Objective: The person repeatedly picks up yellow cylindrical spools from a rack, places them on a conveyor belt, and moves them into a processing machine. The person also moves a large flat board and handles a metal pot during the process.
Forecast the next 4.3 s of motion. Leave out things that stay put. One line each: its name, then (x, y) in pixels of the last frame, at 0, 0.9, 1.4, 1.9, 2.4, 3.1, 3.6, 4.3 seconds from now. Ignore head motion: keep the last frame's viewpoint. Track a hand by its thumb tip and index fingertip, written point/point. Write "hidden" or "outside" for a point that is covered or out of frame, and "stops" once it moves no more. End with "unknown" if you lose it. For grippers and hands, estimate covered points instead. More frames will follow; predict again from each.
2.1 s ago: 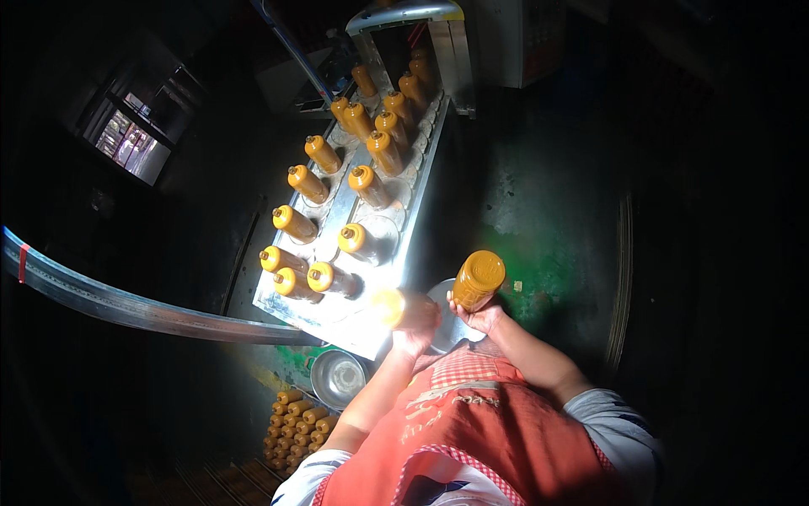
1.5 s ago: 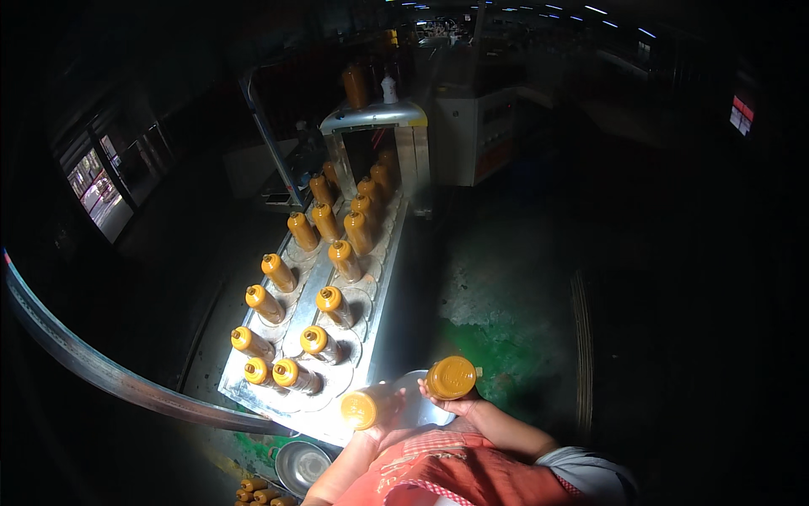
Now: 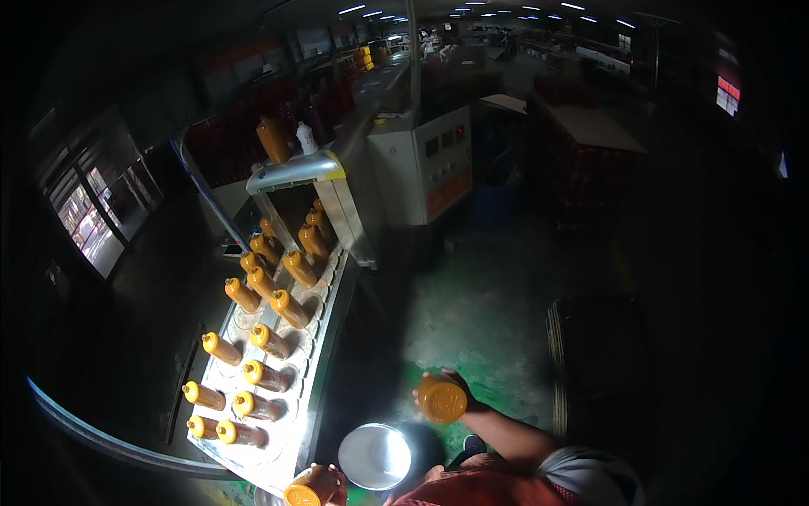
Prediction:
yellow cylindrical bottle: (310, 488) (195, 391) (201, 358) (190, 366) stops
yellow cylindrical bottle: (441, 398) (513, 323) (483, 287) (437, 280) (451, 287) (470, 297) (483, 302) (435, 285)
yellow cylindrical bottle: (262, 282) (262, 282) (262, 282) (262, 282) (262, 282) (266, 268) (247, 260) (230, 276)
left hand: (299, 471)/(311, 464) (165, 400)/(165, 394) (211, 356)/(202, 354) (223, 284)/(215, 277) (242, 266)/(241, 267) (265, 268)/(260, 262) (242, 257)/(239, 257) (240, 330)/(244, 329)
right hand: (440, 373)/(428, 381) (515, 316)/(494, 321) (486, 270)/(472, 272) (452, 257)/(438, 257) (492, 278)/(487, 279) (487, 270)/(477, 272) (502, 281)/(488, 277) (442, 253)/(429, 259)

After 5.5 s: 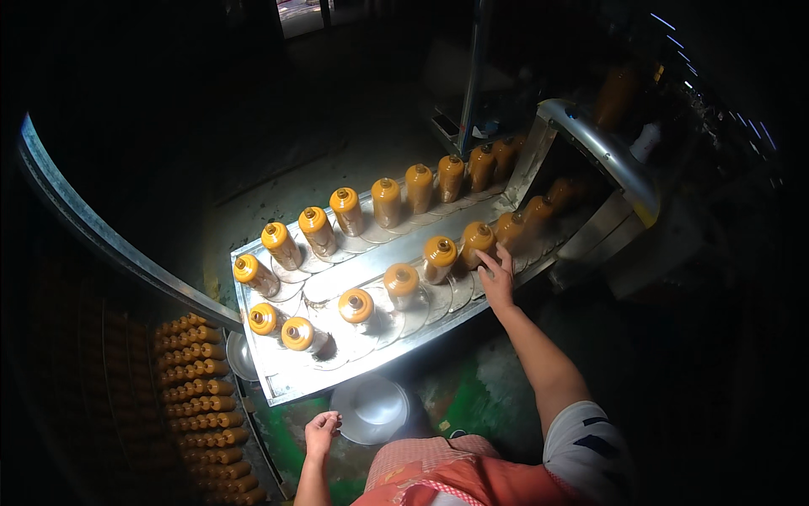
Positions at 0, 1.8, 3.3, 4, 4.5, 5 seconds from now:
yellow cylindrical bottle: hidden (242, 486) (207, 495) (270, 414) (271, 411) (250, 424)
yellow cylindrical bottle: hidden (227, 462) (260, 485) (366, 434) (364, 438) (366, 441)
left hand: (333, 416)/(338, 415) (251, 488)/(241, 482) (189, 490)/(186, 474) (290, 416)/(299, 418) (289, 408)/(300, 416) (262, 409)/(276, 416)
right hand: (480, 270)/(478, 253) (239, 467)/(227, 466) (271, 492)/(279, 473) (379, 425)/(364, 419) stops

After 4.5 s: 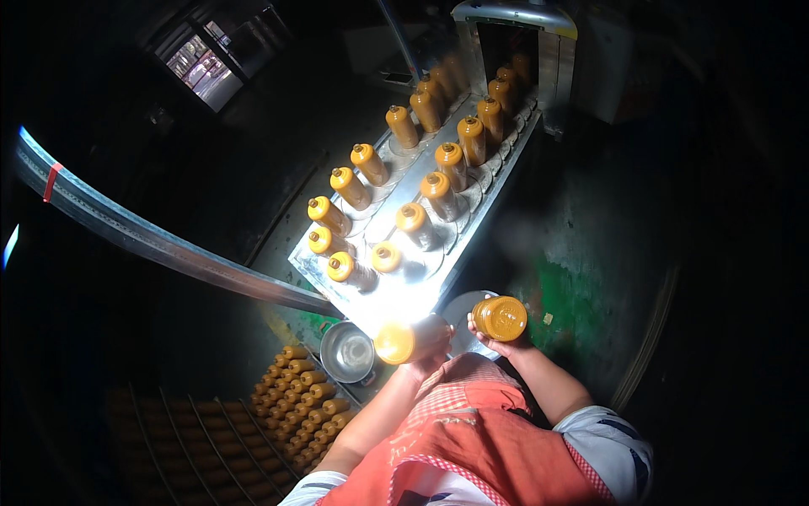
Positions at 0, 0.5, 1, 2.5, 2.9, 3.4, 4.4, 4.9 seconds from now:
yellow cylindrical bottle: (410, 339) (398, 363) (338, 411) (191, 372) (163, 280) (183, 207) (280, 107) (382, 72)
yellow cylindrical bottle: (499, 318) (503, 318) (423, 353) (246, 258) (219, 214) (245, 187) (287, 251) (313, 173)
left hand: (424, 326)/(437, 325) (401, 339)/(417, 334) (328, 400)/(342, 383) (189, 365)/(189, 357) (164, 272)/(167, 266) (190, 200)/(195, 197) (287, 94)/(293, 96) (390, 76)/(396, 67)
right hand: (503, 300)/(487, 301) (508, 296)/(488, 297) (410, 333)/(398, 345) (246, 244)/(245, 251) (220, 202)/(218, 207) (243, 185)/(243, 181) (279, 237)/(289, 224) (311, 151)/(324, 142)

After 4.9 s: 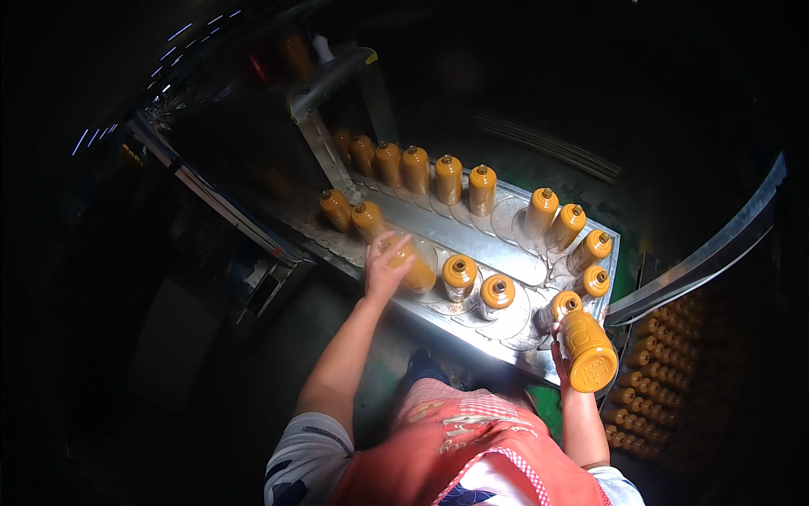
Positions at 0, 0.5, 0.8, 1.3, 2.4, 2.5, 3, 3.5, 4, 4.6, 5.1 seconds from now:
yellow cylindrical bottle: (408, 264) (432, 214) (432, 214) (432, 214) (432, 214) (432, 214) (432, 214) (432, 214) (432, 214) hidden hidden
yellow cylindrical bottle: (587, 350) (552, 343) (526, 358) (561, 343) (386, 208) (388, 213) (394, 217) (465, 220) (465, 220) hidden hidden
yellow cylindrical bottle: hidden hidden hidden hidden (330, 191) (337, 192) (352, 200) (423, 206) (423, 206) hidden hidden
left hand: (410, 259)/(408, 237) (436, 184)/(440, 166) (478, 164)/(481, 149) (466, 133)/(470, 123) (331, 186)/(324, 173) (340, 189)/(332, 173) (350, 198)/(349, 187) (438, 256)/(444, 248) (565, 351)/(569, 352) (586, 399)/(597, 401) (590, 411)/(599, 411)
right hand: (600, 323)/(578, 315) (578, 314)/(567, 290) (557, 338)/(556, 309) (591, 322)/(589, 295) (381, 188)/(388, 172) (373, 200)/(377, 186) (383, 220)/(378, 200) (522, 318)/(521, 303) (591, 395)/(599, 385) (580, 436)/(594, 428) (603, 415)/(613, 401)

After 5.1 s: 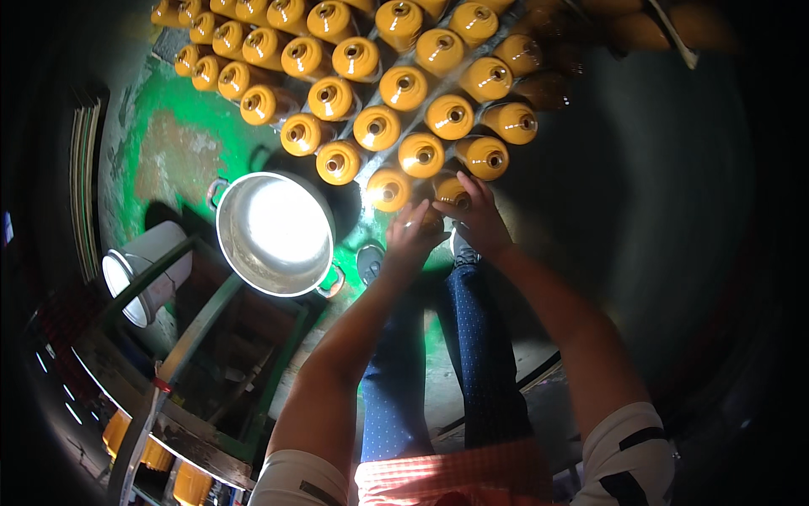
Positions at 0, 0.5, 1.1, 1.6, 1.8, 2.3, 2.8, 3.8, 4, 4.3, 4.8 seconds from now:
yellow cylindrical bottle: (427, 221) (417, 268) (268, 363) (241, 338) (244, 333) (225, 358) (247, 446) (203, 478) (167, 438) (170, 422) (170, 459)
yellow cylindrical bottle: (453, 192) (457, 210) (343, 351) (296, 356) (303, 354) (324, 446) (450, 456) (329, 503) outside (176, 495) (133, 392)
left hand: (434, 241)/(444, 225) (434, 291)/(439, 271) (255, 321)/(275, 305) (245, 300)/(255, 286) (250, 296)/(260, 283) (221, 306)/(233, 293) (228, 398)/(247, 367) (187, 472)/(180, 465) (159, 422)/(150, 421) (164, 410)/(156, 410) (217, 462)/(210, 459)
right hand: (459, 218)/(438, 203) (464, 227)/(448, 211) (361, 296)/(342, 294) (304, 297)/(287, 304) (305, 308)/(297, 307) (339, 332)/(303, 338) (465, 381)/(437, 379) (320, 481)/(292, 473) outside (170, 500)/(153, 493) (137, 373)/(127, 367)

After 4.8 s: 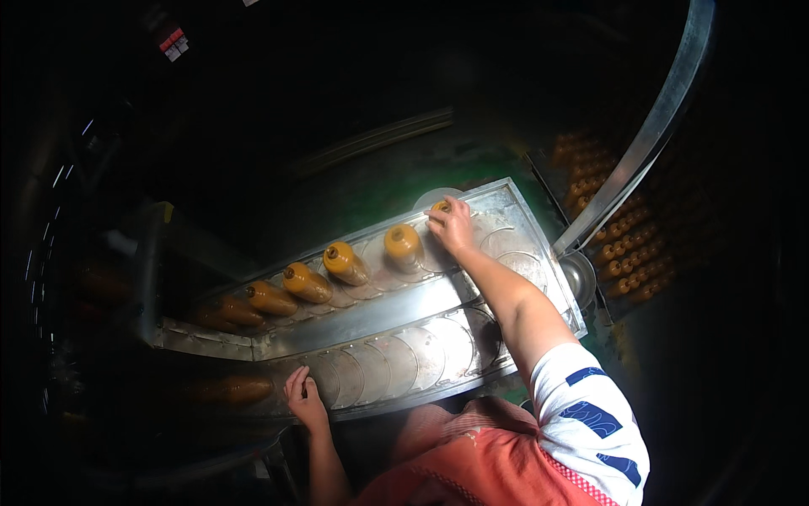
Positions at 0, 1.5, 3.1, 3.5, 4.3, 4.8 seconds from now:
yellow cylindrical bottle: (611, 273) (611, 273) (624, 299) (587, 283) (546, 276) (564, 321)
yellow cylindrical bottle: (635, 279) (635, 279) (655, 286) (636, 282) (635, 249) (663, 357)
left hand: (308, 380)/(306, 369) (609, 310)/(616, 301) (599, 304)/(594, 299) (562, 278)/(570, 274) (541, 264)/(549, 258) (557, 284)/(572, 281)
right hand: (429, 226)/(429, 213) (622, 360)/(625, 352) (646, 308)/(638, 299) (615, 293)/(603, 293) (606, 254)/(602, 256) (662, 350)/(656, 341)

